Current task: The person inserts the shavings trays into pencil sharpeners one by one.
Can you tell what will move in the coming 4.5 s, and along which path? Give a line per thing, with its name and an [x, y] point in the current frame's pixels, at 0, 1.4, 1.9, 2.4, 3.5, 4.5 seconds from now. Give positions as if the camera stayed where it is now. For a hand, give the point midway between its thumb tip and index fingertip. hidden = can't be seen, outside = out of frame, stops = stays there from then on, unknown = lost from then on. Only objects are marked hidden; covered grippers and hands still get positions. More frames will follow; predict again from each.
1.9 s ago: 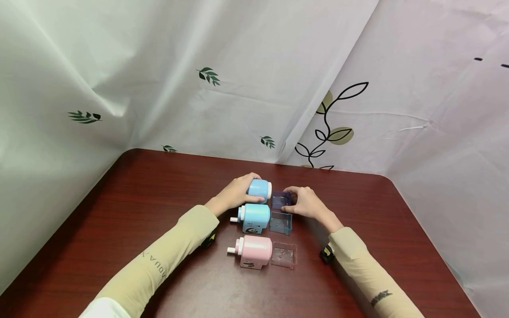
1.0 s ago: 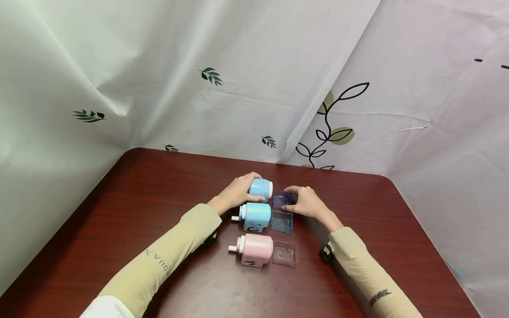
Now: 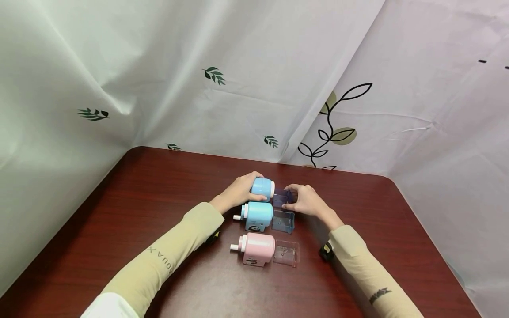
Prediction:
right hand: [281, 200] [277, 199] [276, 199] [275, 199] [273, 199] [269, 198]

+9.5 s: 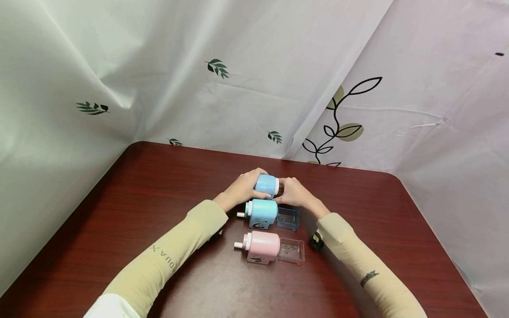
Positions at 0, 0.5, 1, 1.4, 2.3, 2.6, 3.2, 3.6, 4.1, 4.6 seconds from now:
left hand: [265, 186] [266, 186] [266, 183] [266, 180] [270, 186] [270, 192] [269, 201] [266, 208] [266, 213] [265, 214]
right hand: [268, 195] [268, 195] [270, 194] [273, 194] [283, 196] [284, 199] [286, 207] [286, 216] [288, 222] [289, 223]

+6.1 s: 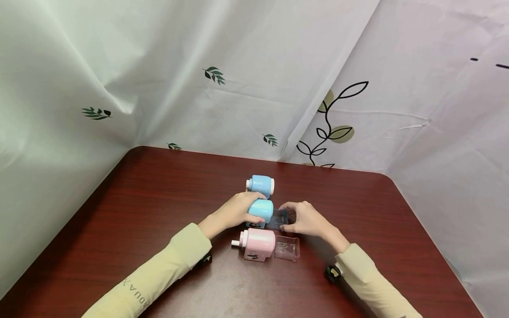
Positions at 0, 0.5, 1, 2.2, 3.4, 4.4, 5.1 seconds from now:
right hand: [278, 221] [274, 220] [271, 219] [267, 218] [269, 220] [267, 220] [264, 221]

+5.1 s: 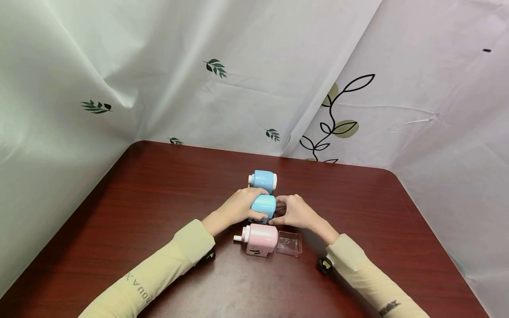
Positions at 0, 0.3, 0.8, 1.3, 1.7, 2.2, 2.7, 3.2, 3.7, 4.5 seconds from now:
left hand: [264, 208] [264, 208] [264, 207] [264, 207] [265, 208] [269, 201] [267, 202] [267, 225] [266, 239] [266, 243]
right hand: [266, 217] [266, 218] [264, 217] [263, 216] [265, 217] [274, 214] [281, 211] [284, 222] [287, 238] [288, 247]

